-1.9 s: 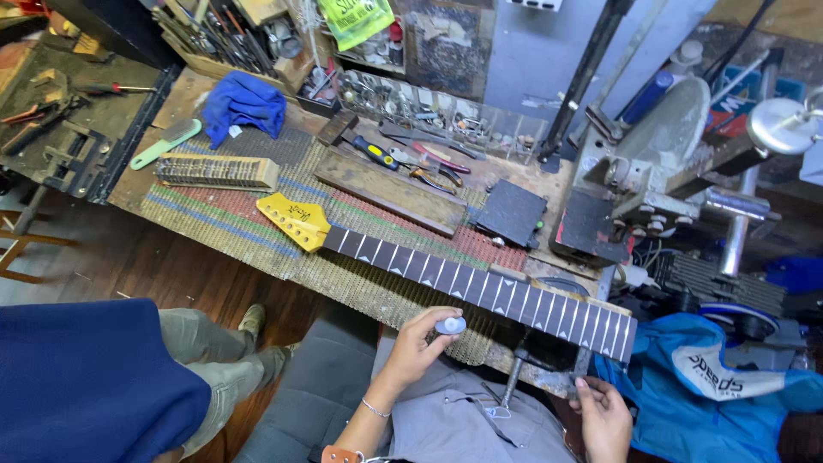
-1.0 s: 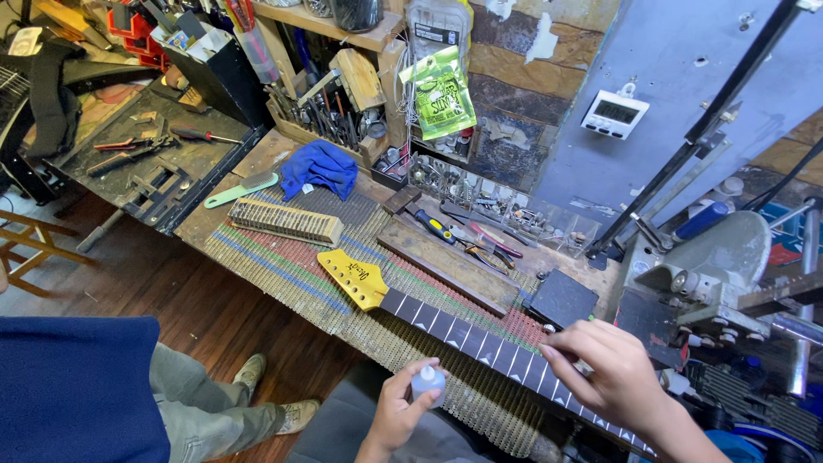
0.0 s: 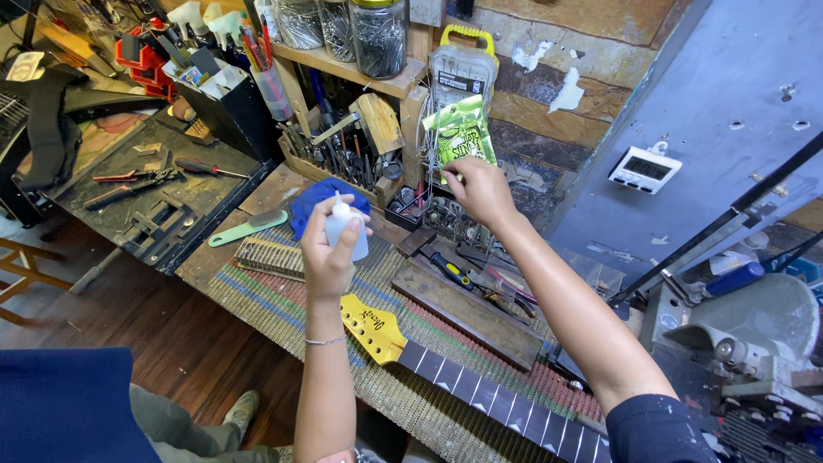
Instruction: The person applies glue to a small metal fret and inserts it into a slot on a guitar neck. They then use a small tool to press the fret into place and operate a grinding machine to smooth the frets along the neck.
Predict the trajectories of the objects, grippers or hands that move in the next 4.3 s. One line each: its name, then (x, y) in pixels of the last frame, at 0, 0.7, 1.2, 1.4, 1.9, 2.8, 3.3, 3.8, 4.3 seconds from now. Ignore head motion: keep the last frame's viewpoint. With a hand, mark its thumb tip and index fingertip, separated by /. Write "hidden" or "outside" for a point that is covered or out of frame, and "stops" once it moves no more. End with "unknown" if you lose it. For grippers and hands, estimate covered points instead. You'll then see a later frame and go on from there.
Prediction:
small translucent glue bottle: (345, 231) (385, 195) (398, 185) (401, 185) (404, 183) (406, 184) stops
left hand: (353, 217)/(351, 201) (396, 191)/(389, 179) (410, 183)/(405, 172) (413, 183)/(409, 173) (412, 182)/(414, 166) (416, 184)/(418, 165) (415, 187)/(421, 170) (418, 186)/(423, 170) (422, 184)/(425, 167)
right hand: (446, 174)/(444, 170) (432, 163)/(435, 171) stops

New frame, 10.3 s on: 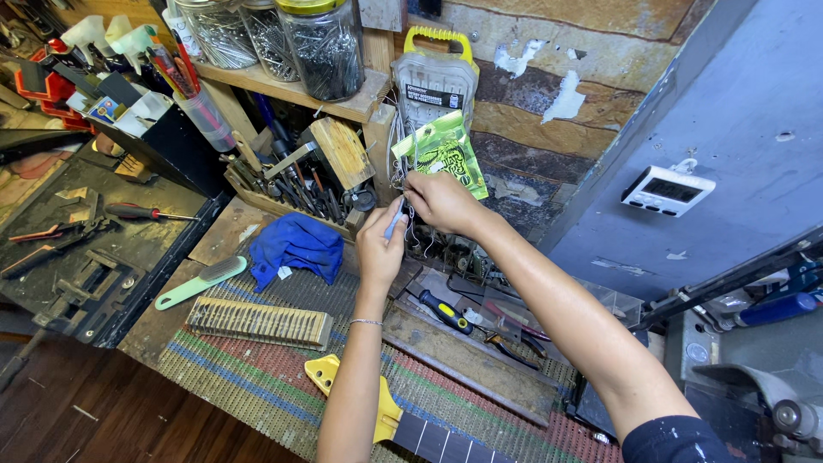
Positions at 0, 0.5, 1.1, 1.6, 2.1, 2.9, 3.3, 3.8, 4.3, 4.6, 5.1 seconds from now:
small translucent glue bottle: (393, 224) (392, 222) (394, 223) (396, 223) (396, 223) (396, 223) (393, 225) (388, 244) (454, 385) outside outside
left hand: (404, 219)/(402, 199) (404, 216)/(402, 196) (406, 219)/(404, 199) (408, 220)/(406, 203) (408, 219)/(403, 207) (408, 220)/(404, 206) (407, 222)/(402, 209) (402, 236)/(399, 224) (484, 380)/(479, 362) outside outside
right hand: (409, 195)/(413, 195) (407, 197)/(411, 198) (412, 192)/(416, 194) (414, 196)/(416, 197) (415, 196)/(415, 199) (416, 199)/(418, 200) (414, 199)/(416, 200) (414, 190)/(412, 195) (490, 260)/(483, 254) outside outside

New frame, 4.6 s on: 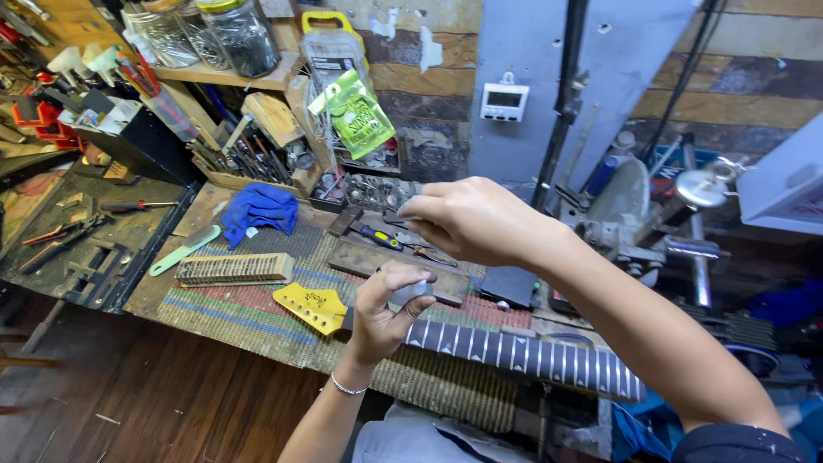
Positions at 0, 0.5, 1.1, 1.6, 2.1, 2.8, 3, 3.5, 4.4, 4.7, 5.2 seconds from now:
small translucent glue bottle: (409, 296) (514, 386) (519, 429) (493, 419) (493, 414) (483, 401) (492, 398) (517, 416) (530, 432) (555, 430) (566, 427)
small dark metal blade: hidden hidden hidden hidden hidden hidden hidden hidden hidden (616, 446) (669, 458)
left hand: (437, 298)/(429, 277) (543, 410)/(514, 346) (554, 456)/(527, 391) (521, 440)/(502, 400) (519, 433)/(504, 398) (505, 420)/(493, 387) (501, 405)/(499, 382) (525, 429)/(522, 397) (548, 460)/(538, 424) (571, 448)/(560, 420) (581, 443)/(556, 413)
right hand: (412, 225)/(415, 222) (561, 402)/(547, 372) (540, 436)/(535, 414) outside/(536, 458) outside/(517, 460) outside/(505, 451) outside (592, 445)/(614, 437) (595, 457)/(613, 452) (595, 436)/(613, 436) outside/(662, 431)

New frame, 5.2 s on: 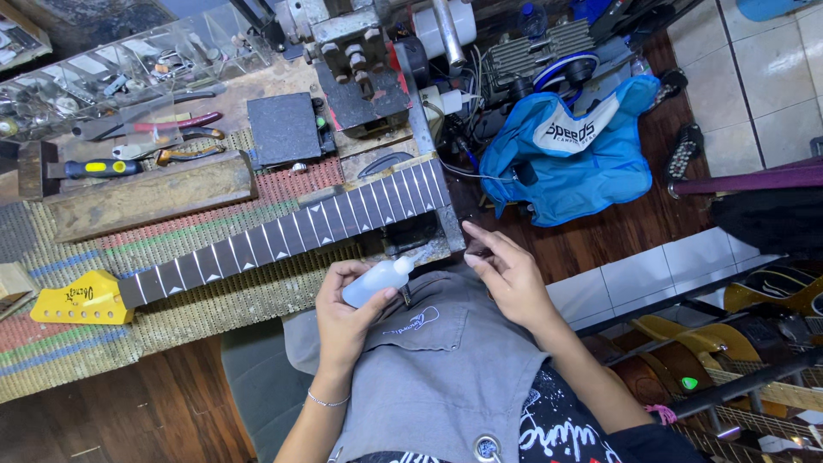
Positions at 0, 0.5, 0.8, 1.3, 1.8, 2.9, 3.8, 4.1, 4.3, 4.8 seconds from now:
small dark metal blade: (477, 248) (463, 250) (450, 248) (453, 250) (456, 247) (458, 246) stops
left hand: (393, 290)/(365, 272) (386, 282)/(360, 268) (391, 279)/(364, 267) (394, 276)/(368, 265) stops
right hand: (471, 259)/(465, 226) (449, 262)/(445, 232) (449, 260)/(448, 238) (452, 259)/(450, 242) (453, 251)/(451, 237) stops

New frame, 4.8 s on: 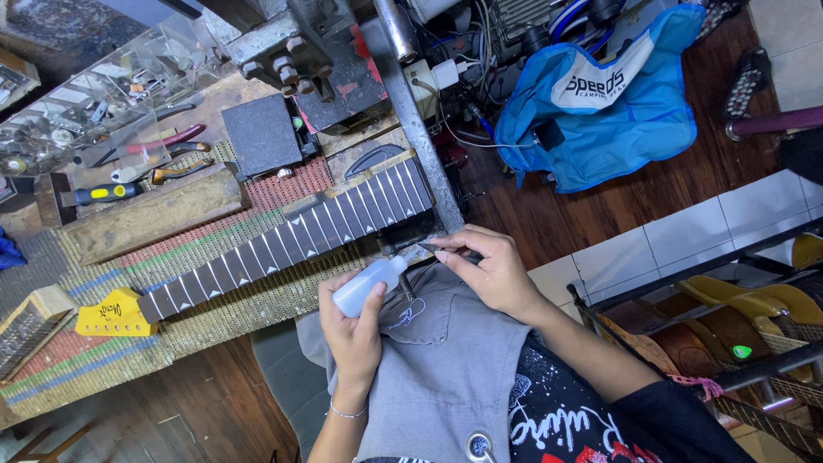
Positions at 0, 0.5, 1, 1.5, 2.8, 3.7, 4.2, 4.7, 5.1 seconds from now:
small translucent glue bottle: (368, 286) (369, 287) (373, 289) (376, 290) (381, 293) (383, 296) stops
left hand: (381, 284)/(357, 279) (382, 286)/(357, 279) (385, 288)/(360, 281) (390, 290)/(365, 280) (395, 291)/(370, 281) (398, 295)/(371, 286) stops

